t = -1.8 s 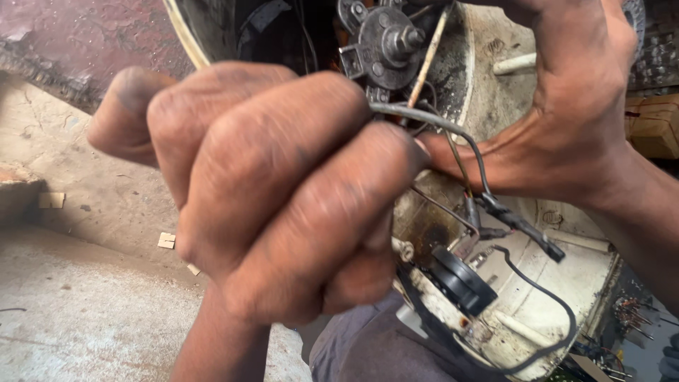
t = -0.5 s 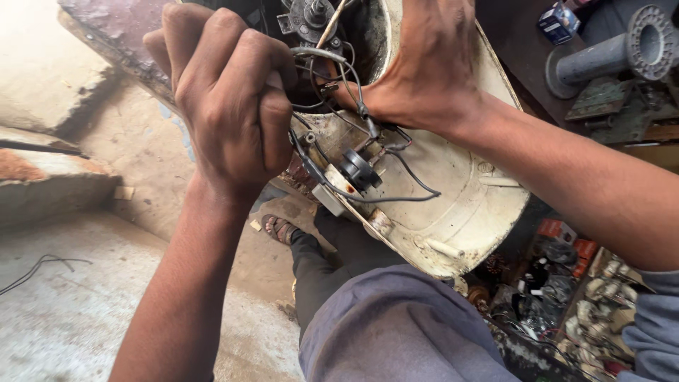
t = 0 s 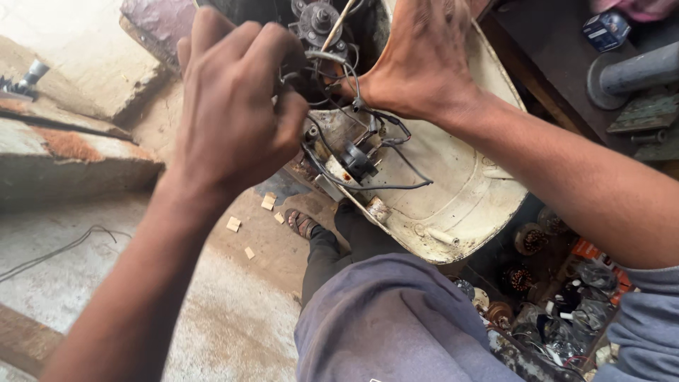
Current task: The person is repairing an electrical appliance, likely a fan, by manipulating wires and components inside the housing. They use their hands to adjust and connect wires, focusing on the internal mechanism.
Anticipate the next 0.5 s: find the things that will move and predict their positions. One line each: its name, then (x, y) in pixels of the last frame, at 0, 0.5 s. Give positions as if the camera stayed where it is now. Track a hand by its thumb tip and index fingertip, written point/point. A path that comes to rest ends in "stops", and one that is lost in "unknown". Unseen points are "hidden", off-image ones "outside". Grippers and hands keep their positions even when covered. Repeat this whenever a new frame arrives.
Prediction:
left hand: (283, 88)/(284, 70) (289, 63)/(293, 60)

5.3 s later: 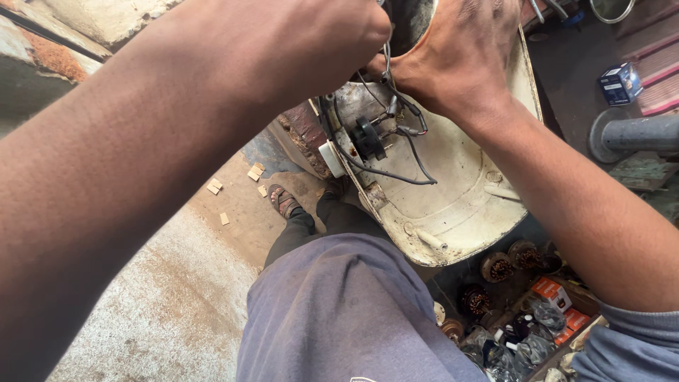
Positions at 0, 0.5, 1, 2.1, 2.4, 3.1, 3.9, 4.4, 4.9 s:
cream plastic appliance housing with motor: (419, 101) (422, 103) (418, 104) (423, 109) (427, 109) (430, 110) (433, 109) (430, 109) (427, 109)
left hand: (331, 29)/(326, 37) (327, 10)/(335, 22) unknown
right hand: (367, 65)/outside (370, 63)/(420, 4) (369, 59)/(408, 18) (376, 57)/(405, 34) (379, 57)/(410, 31) (388, 58)/(415, 33) (382, 54)/(420, 26) unknown

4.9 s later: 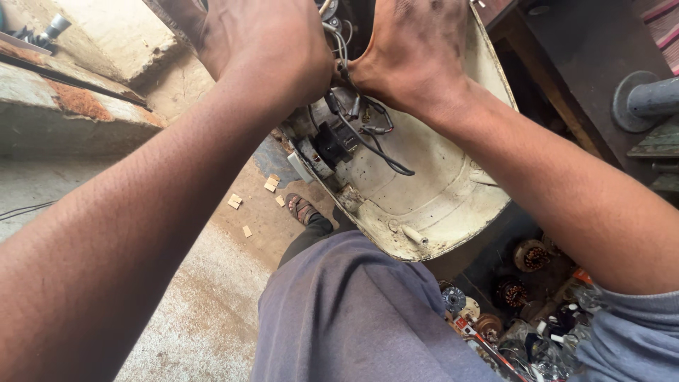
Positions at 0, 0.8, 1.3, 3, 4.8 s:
cream plastic appliance housing with motor: (387, 101) (375, 99) (381, 97) (383, 105) (373, 91)
left hand: (293, 41)/(269, 13) (299, 44)/(277, 13) (288, 47)/(273, 19) (312, 71)/(302, 57) unknown

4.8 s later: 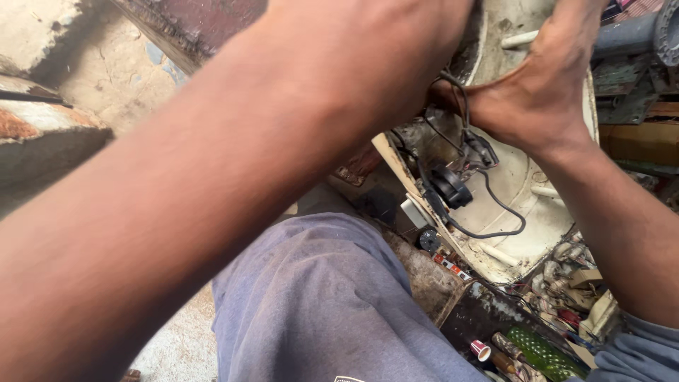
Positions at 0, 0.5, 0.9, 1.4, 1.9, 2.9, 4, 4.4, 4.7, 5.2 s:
cream plastic appliance housing with motor: (467, 117) (465, 113) (469, 112) (473, 109) (459, 111) (471, 97) (447, 72) (433, 73) (454, 90) (469, 70)
bunch of black and grey wires: hidden hidden hidden (432, 95) (433, 104) (443, 101) (417, 93) stops

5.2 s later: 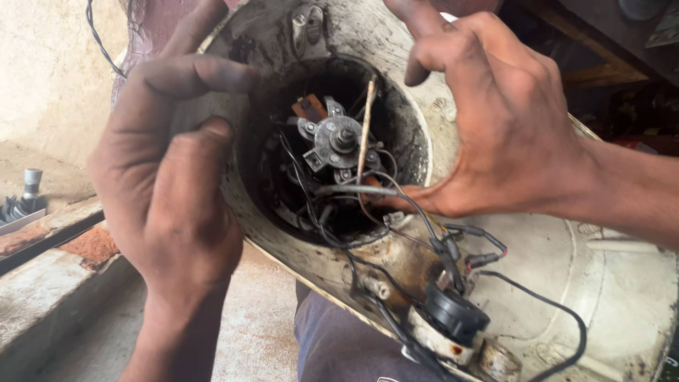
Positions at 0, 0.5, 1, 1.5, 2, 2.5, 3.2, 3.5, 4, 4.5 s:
cream plastic appliance housing with motor: (414, 207) (380, 199) (376, 191) (378, 190) (389, 194) (396, 202) (422, 208) (431, 208) (439, 210) (429, 207)
bunch of black and grey wires: (377, 207) (377, 207) (377, 207) (377, 207) (377, 207) (373, 205) (386, 192) (377, 196) (361, 188) (361, 178)
left hand: (211, 134)/(242, 96) (216, 144)/(247, 119) (209, 135)/(249, 128) (197, 125)/(244, 119) (205, 111)/(237, 104) (319, 234)/(305, 239) (343, 224)/(329, 244) (352, 237)/(355, 242) (313, 207)/(290, 226) (310, 183)/(291, 196)
right hand: (381, 190)/(423, 66) (398, 186)/(417, 74) (401, 184)/(416, 70) (414, 189)/(420, 72) (395, 184)/(411, 59) (367, 177)/(397, 72) (361, 166)/(399, 68) (362, 168)/(405, 69) (357, 166)/(400, 51) (352, 140)/(411, 74)

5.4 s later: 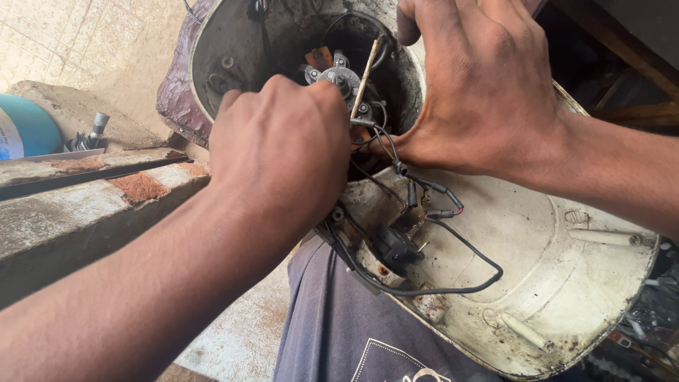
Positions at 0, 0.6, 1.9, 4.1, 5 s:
bunch of black and grey wires: (377, 146) (390, 166) (376, 137) (385, 110) (383, 115)
left hand: (327, 124)/(311, 135) (328, 191)/(313, 195) (312, 116)/(313, 125) (318, 87)/(308, 84) (314, 91)/(309, 84)
right hand: (360, 115)/(414, 32) (356, 110)/(414, 30) (356, 135)/(408, 34) (373, 133)/(433, 82) (375, 127)/(441, 86)

